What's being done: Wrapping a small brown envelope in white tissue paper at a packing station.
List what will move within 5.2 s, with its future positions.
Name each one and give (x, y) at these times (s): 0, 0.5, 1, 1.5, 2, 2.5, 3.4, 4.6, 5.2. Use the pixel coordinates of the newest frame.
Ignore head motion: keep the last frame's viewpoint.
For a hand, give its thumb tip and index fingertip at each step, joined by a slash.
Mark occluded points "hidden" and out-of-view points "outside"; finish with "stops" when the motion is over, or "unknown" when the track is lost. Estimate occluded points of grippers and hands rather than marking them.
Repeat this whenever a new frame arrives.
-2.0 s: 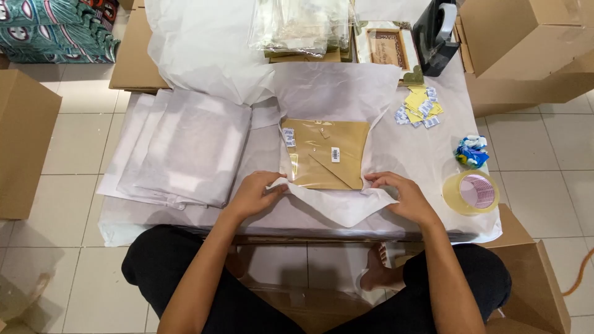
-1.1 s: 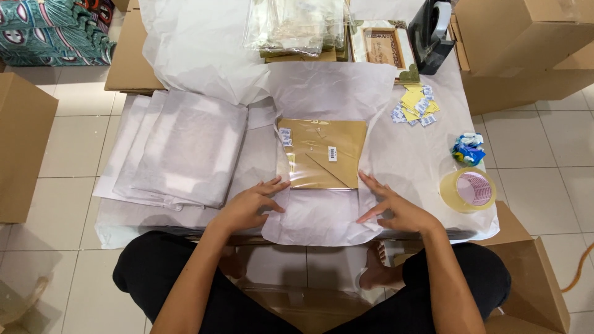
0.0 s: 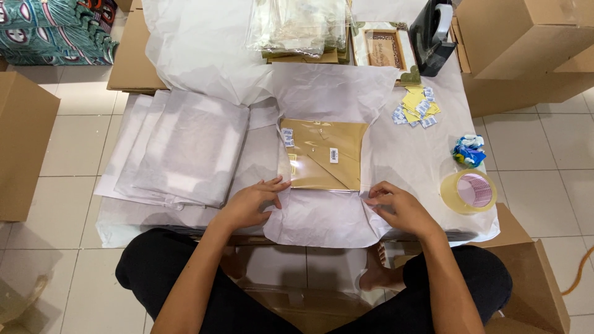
left hand: (272, 215)/(278, 211) (269, 215)/(278, 211) (271, 214)/(281, 213) (273, 213)/(282, 211) (283, 195)/(281, 201) (277, 173)/(270, 184) (286, 168)/(286, 168) (283, 163)/(288, 171) (290, 166)/(287, 164)
right hand: (374, 211)/(366, 206) (384, 232)/(365, 219) (384, 230)/(366, 214) (374, 232)/(357, 208) (373, 200)/(368, 207) (378, 178)/(374, 189) (374, 166)/(374, 175) (380, 164)/(377, 174) (382, 162)/(375, 172)

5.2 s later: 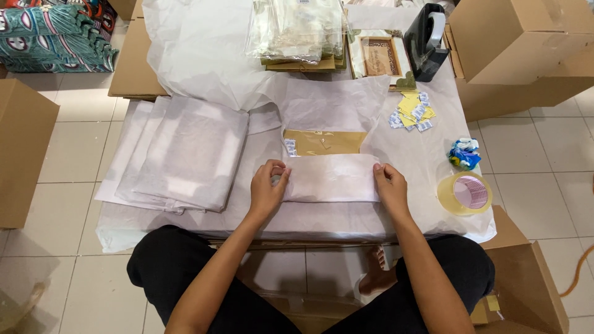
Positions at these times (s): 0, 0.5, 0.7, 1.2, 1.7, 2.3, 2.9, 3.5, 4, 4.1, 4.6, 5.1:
left hand: (289, 170)/(285, 168) (289, 169)/(282, 158) (289, 169)/(282, 155) (288, 171)/(290, 152) (287, 173)/(290, 150) (292, 173)/(288, 134) (292, 173)/(290, 133) (290, 174)/(291, 131) (291, 174)/(291, 132) (292, 174)/(290, 133) (295, 172)/(287, 126) (294, 172)/(287, 128)
right hand: (379, 166)/(372, 175) (371, 167)/(379, 169) (368, 168)/(379, 162) (366, 170)/(368, 156) (363, 169)/(368, 153) (362, 169)/(362, 139) (361, 170)/(359, 138) (362, 171)/(359, 135) (359, 173)/(359, 135) (359, 173)/(361, 130) (359, 173)/(375, 124) (359, 173)/(362, 134)

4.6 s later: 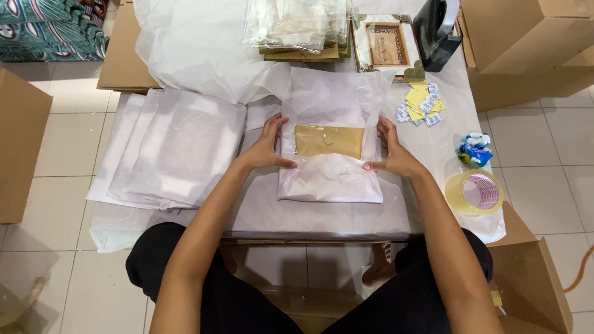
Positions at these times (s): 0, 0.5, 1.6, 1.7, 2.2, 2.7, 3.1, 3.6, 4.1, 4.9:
left hand: (296, 169)/(288, 120) (295, 168)/(288, 121) (297, 168)/(288, 121) (296, 168)/(288, 120) (295, 166)/(288, 120) (296, 171)/(290, 123) (296, 166)/(277, 109) (297, 168)/(295, 128) (297, 166)/(287, 152) (298, 164)/(286, 161)
right hand: (364, 170)/(382, 117) (363, 169)/(368, 128) (362, 166)/(374, 126) (362, 167)/(369, 127) (361, 167)/(359, 125) (360, 168)/(366, 133) (359, 163)/(371, 117) (362, 162)/(367, 125) (360, 159)/(362, 144) (365, 181)/(370, 157)

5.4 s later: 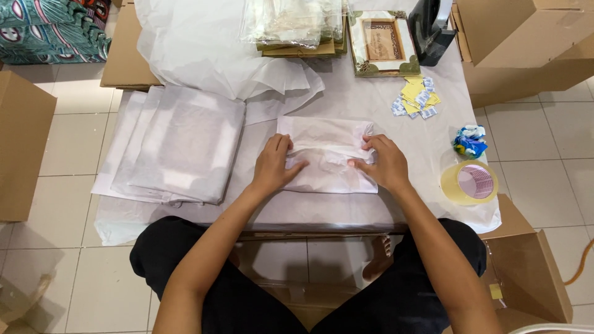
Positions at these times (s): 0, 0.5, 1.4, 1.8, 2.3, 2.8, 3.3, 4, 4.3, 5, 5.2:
left hand: (305, 164)/(291, 150) (306, 156)/(300, 149) (292, 156)/(299, 152) (292, 158)/(300, 155) (292, 159)/(298, 154) (293, 159)/(298, 154) (299, 160)/(299, 157) (305, 157)/(306, 157) (313, 171)/(318, 163) (325, 178)/(325, 160) (325, 177)/(325, 159)
right hand: (353, 164)/(365, 152) (346, 163)/(363, 153) (356, 161)/(363, 159) (360, 159)/(362, 161) (356, 157)/(360, 158) (352, 164)/(354, 161) (343, 165)/(354, 161) (345, 159)/(355, 164) (344, 158)/(354, 164) (418, 96)/(419, 100) (448, 69)/(443, 66)

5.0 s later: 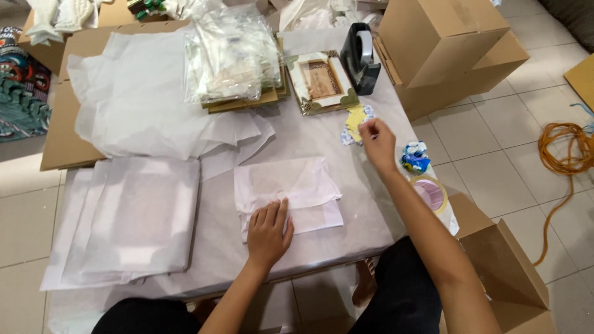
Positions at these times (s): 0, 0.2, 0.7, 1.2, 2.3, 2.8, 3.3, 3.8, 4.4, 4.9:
strip of clear tape: hidden hidden hidden (378, 56) (372, 72) (374, 72) (381, 97) (321, 167) (289, 203) (289, 206)
right hand: (361, 125)/(363, 128) (382, 97)/(378, 94) (374, 65)/(380, 58) (385, 50)/(392, 47) (373, 75)/(374, 80) (375, 74)/(377, 78) (389, 91)/(391, 92) (326, 165)/(321, 162) (293, 202)/(291, 198) (291, 207)/(294, 193)

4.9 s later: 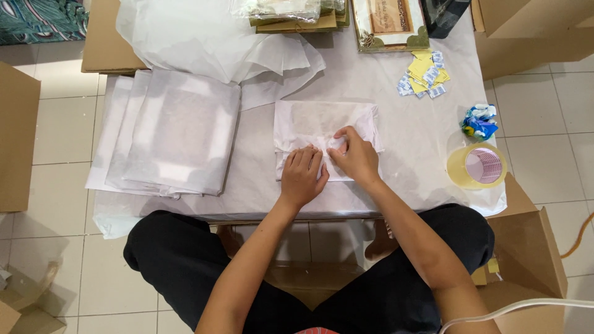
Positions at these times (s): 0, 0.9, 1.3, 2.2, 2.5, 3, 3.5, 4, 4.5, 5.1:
white tissue paper sheet: (326, 142) (329, 142) (328, 142) (332, 140) (327, 122) (245, 124) (195, 134) (182, 131) (171, 129) (171, 129)
left hand: (324, 166)/(321, 154) (322, 166)/(321, 156) (322, 165)/(321, 155) (320, 170)/(330, 143) (307, 158)/(323, 130) (221, 122)/(219, 121) (163, 132)/(164, 137) (149, 127)/(128, 131) (155, 119)/(124, 105) (233, 143)/(212, 104)
right hand: (330, 153)/(335, 139) (339, 164)/(350, 148) (381, 143)/(391, 136) (375, 132)/(376, 138) (410, 114)/(382, 125) (392, 117)/(374, 127) (384, 123)/(371, 128) (379, 126)/(370, 128) (371, 129)/(364, 130) (366, 134)/(360, 132)

